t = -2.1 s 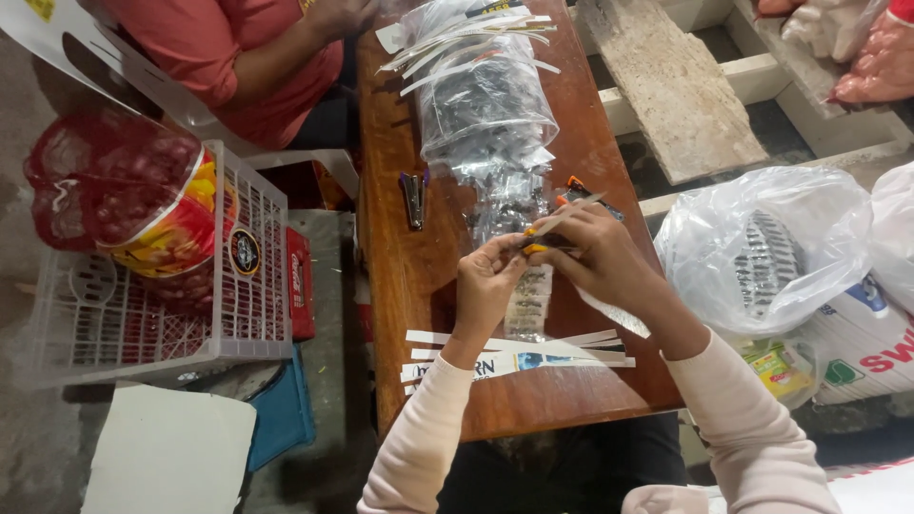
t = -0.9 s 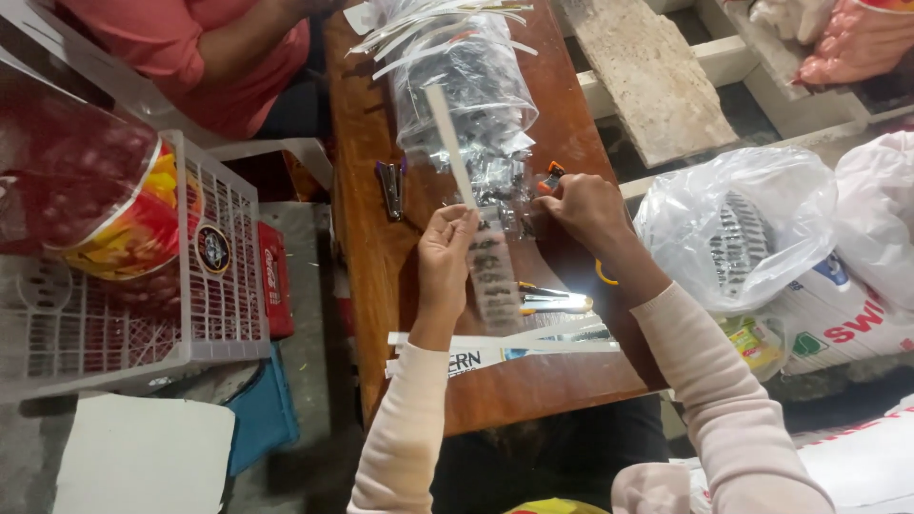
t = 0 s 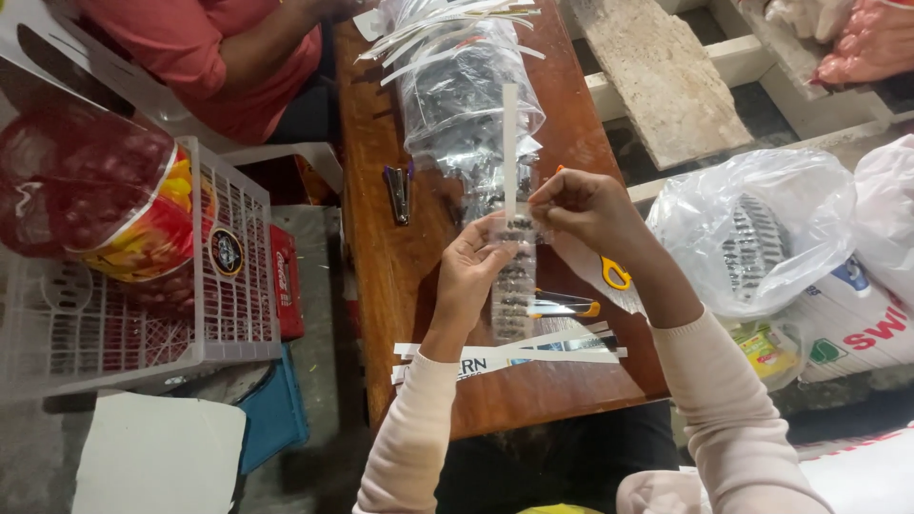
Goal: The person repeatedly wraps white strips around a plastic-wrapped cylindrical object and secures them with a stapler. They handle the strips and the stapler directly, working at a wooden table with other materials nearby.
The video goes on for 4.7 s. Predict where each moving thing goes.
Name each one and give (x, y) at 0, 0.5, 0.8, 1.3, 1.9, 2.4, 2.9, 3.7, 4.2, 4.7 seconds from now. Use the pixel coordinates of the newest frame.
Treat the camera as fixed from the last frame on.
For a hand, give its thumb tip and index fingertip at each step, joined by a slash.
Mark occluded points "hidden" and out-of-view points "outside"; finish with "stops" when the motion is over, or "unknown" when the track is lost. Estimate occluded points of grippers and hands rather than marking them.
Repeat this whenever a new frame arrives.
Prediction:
left hand: (521, 248)/(507, 211) (522, 249)/(511, 217) (516, 242)/(509, 219) (508, 231)/(508, 213) (527, 255)/(506, 216) (525, 254)/(504, 210) (512, 237)/(502, 217) (495, 228)/(501, 218) (511, 232)/(507, 220) (514, 233)/(509, 223)
right hand: (544, 219)/(531, 206) (533, 216)/(532, 202) (535, 213)/(529, 199) (540, 224)/(532, 205) (534, 213)/(535, 199) (528, 220)/(526, 203) (521, 223)/(522, 209) (514, 231)/(517, 210) (516, 229)/(520, 207) (525, 218)/(527, 206)

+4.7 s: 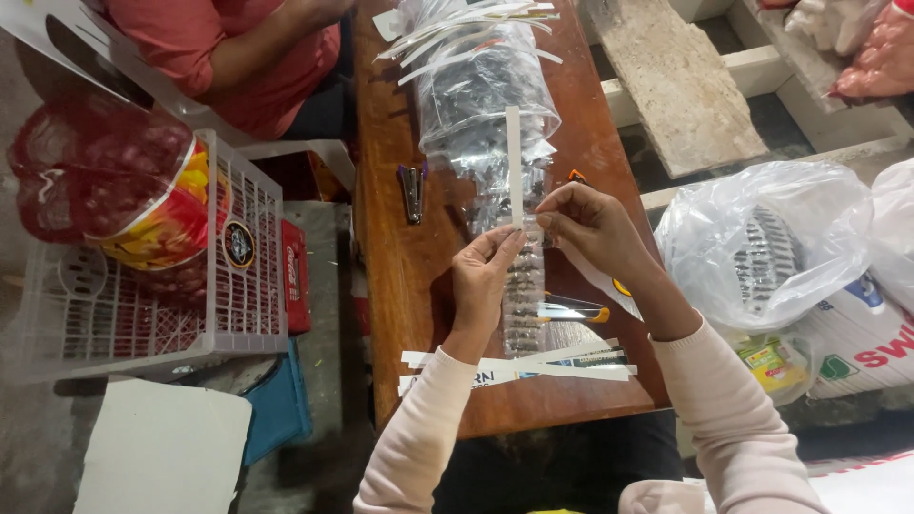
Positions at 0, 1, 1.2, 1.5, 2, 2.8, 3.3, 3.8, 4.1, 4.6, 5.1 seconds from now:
yellow and black stapler: (574, 310) (574, 310) (574, 310) (553, 311) (601, 215) (571, 220) (561, 242) (553, 243) (563, 235) (568, 306) (568, 306)
white strip with attached clear packets: (523, 250) (534, 258) (531, 258) (523, 260) (530, 256) (530, 257) (535, 269) (532, 273) (532, 273) (399, 275) (354, 273)
left hand: (526, 233)/(521, 224) (536, 246)/(536, 239) (533, 242)/(533, 243) (523, 235)/(522, 233) (532, 239)/(529, 232) (533, 240)/(532, 233) (533, 250)/(535, 236) (529, 251)/(531, 236) (536, 252)/(539, 241) (382, 262)/(394, 260) (341, 273)/(343, 250)
right hand: (537, 219)/(540, 208) (524, 230)/(535, 240) (525, 234)/(531, 220) (550, 351)/(553, 297) (587, 252)/(588, 209) (551, 248)/(546, 209) (541, 271)/(537, 236) (530, 268)/(538, 239) (539, 259)/(543, 224) (559, 444)/(525, 437) (580, 447)/(568, 434)

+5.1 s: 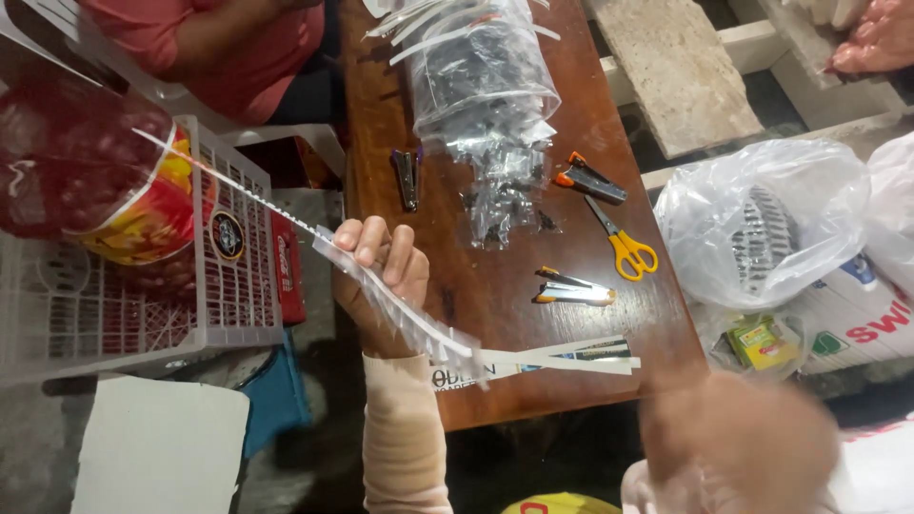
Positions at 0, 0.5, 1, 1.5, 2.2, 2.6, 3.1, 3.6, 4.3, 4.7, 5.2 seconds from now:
white strip with attached clear packets: (354, 266) (358, 261) (375, 256) (460, 228) (482, 234) (494, 237) (491, 246) (501, 246) (492, 245) (497, 240) (491, 233)
small clear packet of dark bits: hidden (485, 233) (475, 215) (527, 200) (516, 215) (521, 234) (517, 238) (512, 227) (513, 225) stops
left hand: (341, 266)/(342, 242) (346, 261)/(343, 236) (354, 237)/(355, 234) (449, 207)/(426, 180) (502, 225)/(498, 220) (503, 224)/(504, 226) (502, 225)/(504, 227) (520, 235)/(517, 229) (509, 227)/(504, 220) (511, 227)/(506, 209) (493, 217)/(499, 204)
right hand: (589, 439)/(576, 426) (494, 244)/(490, 221) (489, 246)/(476, 204) (521, 219)/(524, 180) (512, 252)/(514, 188) (528, 218)/(524, 217) (527, 231)/(539, 185) (520, 237)/(522, 211) (528, 221)/(527, 213) (528, 215)/(526, 205) (522, 206)/(523, 202)

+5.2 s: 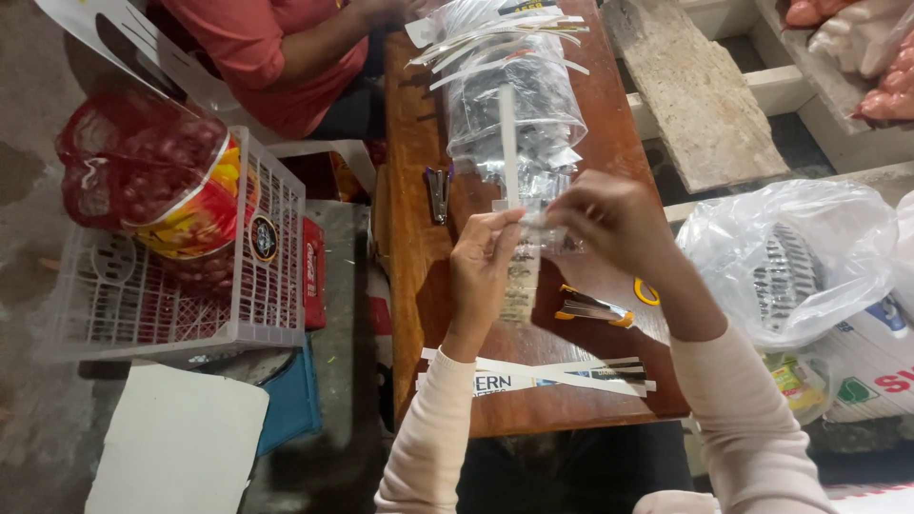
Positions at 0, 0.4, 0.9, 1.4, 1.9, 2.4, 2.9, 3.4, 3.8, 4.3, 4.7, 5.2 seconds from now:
white strip with attached clear packets: (518, 240) (514, 237) (536, 247) stops
left hand: (520, 225)/(527, 213) (506, 234)/(494, 201) (545, 241)/(528, 210) (527, 227)/(531, 213) (543, 229)/(536, 217) (543, 233)/(540, 220) (537, 229)/(536, 225) (537, 229)/(537, 226) (536, 230)/(535, 228) (532, 228)/(536, 226) (503, 216)/(531, 222) (544, 229)/(539, 226)

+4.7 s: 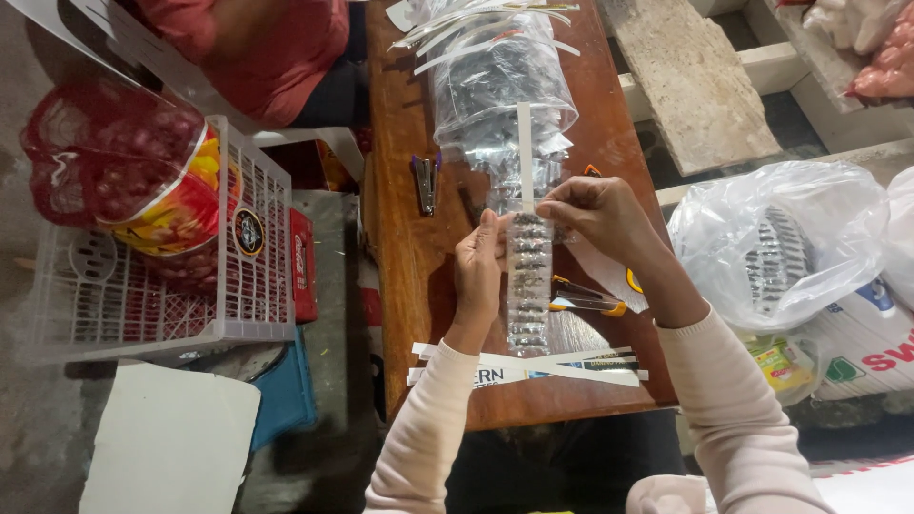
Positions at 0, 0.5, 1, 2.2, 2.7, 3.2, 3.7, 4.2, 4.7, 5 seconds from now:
yellow and black stapler: (587, 298) (587, 298) (587, 298) (607, 216) (594, 210) (572, 232) (571, 231) (583, 217) (574, 292) (574, 292)
white strip with attached clear packets: (528, 243) (527, 246) (529, 246) (537, 253) (538, 251) (543, 258) (542, 262) (542, 255) (481, 232) (444, 240)
small clear packet of dark bits: (530, 221) (528, 226) (533, 227) (543, 235) (545, 234) hidden hidden hidden hidden hidden
left hand: (491, 209)/(520, 213) (534, 221)/(529, 218) (532, 222)/(529, 218) (543, 231)/(540, 223) (543, 231)/(540, 223) (550, 235)/(546, 227) (545, 244)/(545, 227) (549, 237)/(547, 227) (475, 211)/(477, 207) (442, 234)/(446, 237)
right hand: (540, 211)/(541, 210) (536, 216)/(539, 214) (548, 215)/(546, 212) (593, 245)/(590, 199) (574, 229)/(573, 192) (553, 258)/(555, 221) (543, 256)/(557, 230) (556, 245)/(563, 208) (555, 228)/(558, 212) (561, 215)/(558, 203)

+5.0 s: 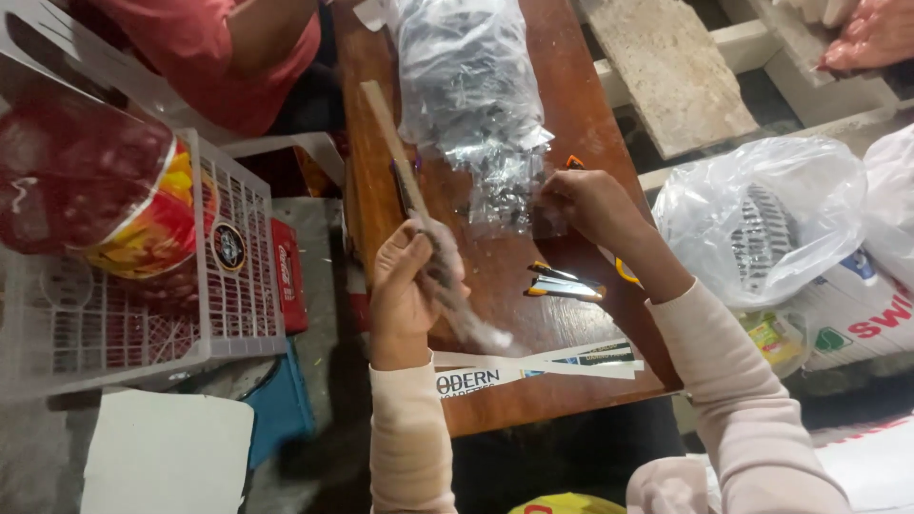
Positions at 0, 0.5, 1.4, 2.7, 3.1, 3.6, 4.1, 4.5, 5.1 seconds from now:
white strip with attached clear packets: (430, 243) (402, 252) (492, 232) (515, 243) (522, 245) (523, 245) (522, 245) (515, 244) (510, 246)
small clear packet of dark bits: hidden (473, 221) (539, 211) (549, 213) (552, 233) (538, 222) (528, 215) (518, 220) (513, 222)
left hand: (428, 237)/(431, 240) (387, 244)/(407, 246) (485, 220)/(493, 221) (518, 221)/(513, 213) (525, 227)/(520, 219) (524, 224)/(522, 219) (527, 229)/(522, 222) (503, 217)/(508, 209) (510, 216)/(507, 215)
right hand: (548, 208)/(545, 195) (483, 227)/(480, 221) (546, 207)/(533, 192) (542, 202)/(536, 184) (546, 243)/(526, 212) (534, 208)/(538, 193) (518, 202)/(529, 190) (506, 206)/(519, 195) (519, 201)/(521, 185)

